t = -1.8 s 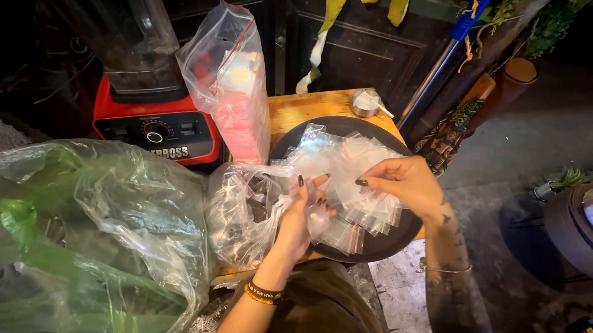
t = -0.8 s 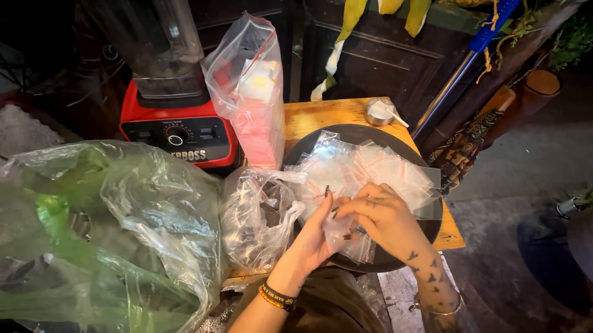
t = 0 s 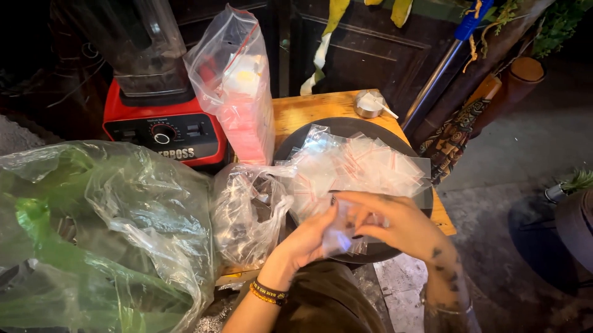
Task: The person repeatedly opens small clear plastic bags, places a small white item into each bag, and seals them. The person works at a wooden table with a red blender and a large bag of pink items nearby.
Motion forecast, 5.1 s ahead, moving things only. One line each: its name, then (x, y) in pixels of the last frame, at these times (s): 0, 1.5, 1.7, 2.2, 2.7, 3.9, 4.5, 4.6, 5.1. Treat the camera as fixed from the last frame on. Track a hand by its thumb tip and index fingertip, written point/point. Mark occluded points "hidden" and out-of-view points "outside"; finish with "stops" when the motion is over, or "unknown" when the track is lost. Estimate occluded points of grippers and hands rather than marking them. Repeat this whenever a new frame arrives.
stack of small clear zip bags: (337, 231) (318, 226) (314, 219) (313, 219) (326, 221) (316, 215) (316, 201) (316, 208) (316, 195)
left hand: (338, 203)/(357, 210) (320, 195)/(330, 199) (312, 192)/(322, 194) (312, 193)/(322, 195) (338, 193)/(350, 199) (322, 192)/(335, 189) (326, 194)/(329, 190) (329, 205)/(331, 202) (324, 185)/(325, 182)
right hand: (360, 232)/(338, 192) (371, 176)/(368, 152) (360, 197)/(357, 170) (365, 198)/(370, 187) (367, 231)/(345, 212) (403, 219)/(405, 188) (394, 188)/(397, 187) (364, 196)/(367, 195) (375, 200)/(374, 191)

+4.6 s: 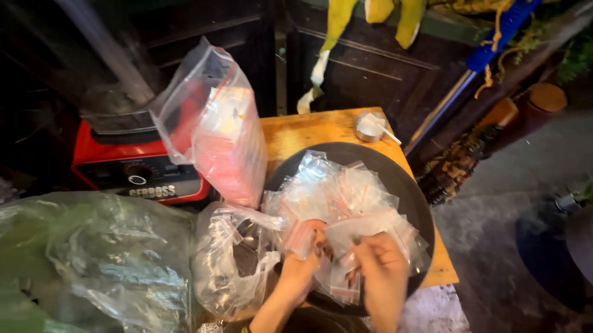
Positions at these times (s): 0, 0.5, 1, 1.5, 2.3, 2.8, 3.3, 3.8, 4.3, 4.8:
stack of small clear zip bags: (308, 248) (305, 245) (315, 232) (294, 204) (294, 188) (296, 198) (320, 225) (304, 216) (314, 223) (321, 228)
left hand: (321, 248)/(325, 240) (314, 234)/(316, 228) (320, 214)/(331, 214) (304, 195)/(313, 183) (306, 182)/(319, 178) (309, 193)/(318, 188) (320, 199)/(342, 207) (310, 197)/(327, 199) (332, 224)/(336, 231) (338, 228)/(341, 235)
right hand: (357, 245)/(361, 245) (370, 250)/(369, 241) (360, 238)/(381, 224) (352, 209)/(347, 196) (412, 221)/(406, 215) (387, 211)/(390, 211) (331, 224)/(331, 225) (368, 190)/(374, 177) (339, 241)/(302, 216) (343, 241)/(312, 212)

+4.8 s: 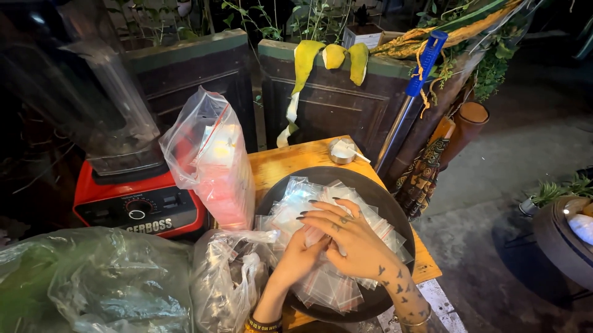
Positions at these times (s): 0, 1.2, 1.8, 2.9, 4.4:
stack of small clear zip bags: (313, 237) (294, 231) (292, 231) (301, 244) (300, 236)
left hand: (328, 236)/(332, 242) (297, 216)/(306, 212) (298, 215)/(304, 213) (304, 218)/(323, 219) (305, 218)/(316, 216)
right hand: (334, 243)/(303, 221) (369, 199)/(363, 195) (367, 213)/(367, 212) (383, 228)/(388, 207) (389, 216)/(391, 209)

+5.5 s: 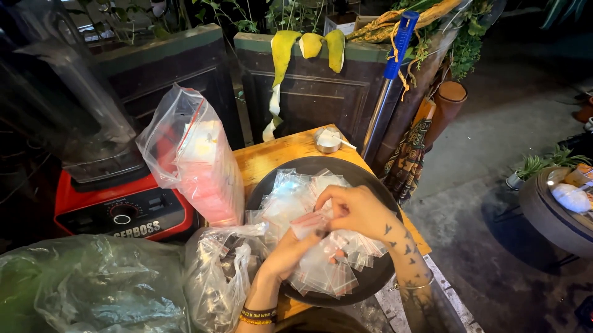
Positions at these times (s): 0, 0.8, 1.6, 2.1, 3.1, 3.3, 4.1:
stack of small clear zip bags: (310, 228) (292, 226) (288, 222) (308, 239) (292, 229) (289, 226) (300, 227)
left hand: (323, 231)/(332, 217) (307, 214)/(315, 199) (309, 208)/(272, 235) (327, 232)/(333, 227) (288, 205)/(288, 194) (297, 195)/(296, 206) (305, 208)/(310, 200)
right hand: (319, 231)/(320, 213) (342, 198)/(340, 178) (332, 204)/(326, 177) (314, 220)/(311, 218) (346, 182)/(348, 176) (343, 184)/(340, 185) (299, 221)/(306, 192)

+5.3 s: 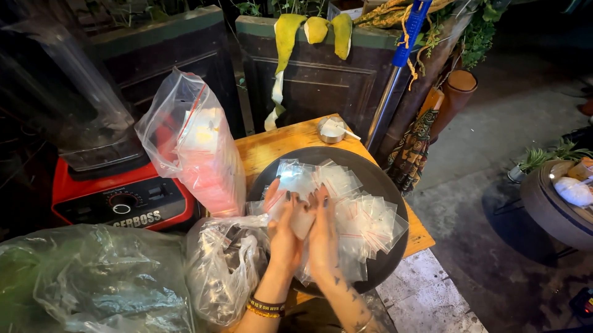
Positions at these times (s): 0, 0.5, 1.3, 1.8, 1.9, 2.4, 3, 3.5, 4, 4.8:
stack of small clear zip bags: (300, 218) (291, 219) (289, 212) (282, 213) (281, 213) (284, 211) (285, 214) (287, 220) (288, 216) (289, 215)
small clear zip bag: hidden hidden (332, 188) (303, 200) (302, 203) hidden hidden hidden hidden hidden
left hand: (296, 200)/(277, 180) (289, 198)/(293, 205) (281, 198)/(291, 195) (280, 195)/(272, 193) (268, 199)/(269, 196) (274, 198)/(262, 190) (272, 197)/(261, 185) (274, 194)/(270, 187) (276, 192)/(281, 185) (275, 190)/(287, 203)
right hand: (325, 198)/(321, 188) (386, 234)/(387, 199) (342, 202)/(343, 201) (301, 211)/(302, 210) (294, 214)/(296, 211) (293, 218)/(301, 197) (294, 222)/(309, 189) (333, 231)/(342, 211) (312, 214)/(307, 215) (345, 187)/(340, 175)

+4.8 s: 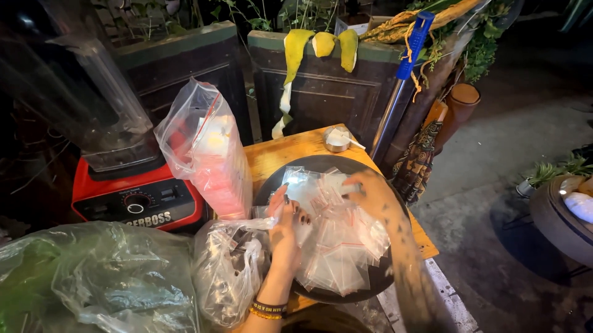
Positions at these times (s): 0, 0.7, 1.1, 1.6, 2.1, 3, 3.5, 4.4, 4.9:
stack of small clear zip bags: (295, 220) (292, 221) (297, 220) (299, 218) (309, 232) (319, 234) (202, 85) hidden hidden
large zip bag of pink packets: (209, 152) (209, 152) (209, 152) (209, 152) (209, 152) (209, 152) (210, 158) (223, 152) (224, 160)
small clear zip bag: hidden (334, 175) (305, 221) hidden hidden hidden hidden hidden hidden
left hand: (282, 195)/(294, 208) (286, 199)/(296, 199) (294, 188)/(301, 190) (296, 184)/(307, 185) (332, 220)/(326, 203) (326, 256)/(332, 236) (198, 195)/(113, 132) (188, 167)/(180, 161) (193, 168)/(186, 163)
right hand: (350, 195)/(345, 184) (338, 182)/(344, 177) (302, 220)/(306, 212) (303, 212)/(312, 195) (324, 264)/(296, 208) (322, 248)/(301, 231) (222, 77)/(206, 51) (207, 113)/(196, 92) (204, 127)/(199, 119)

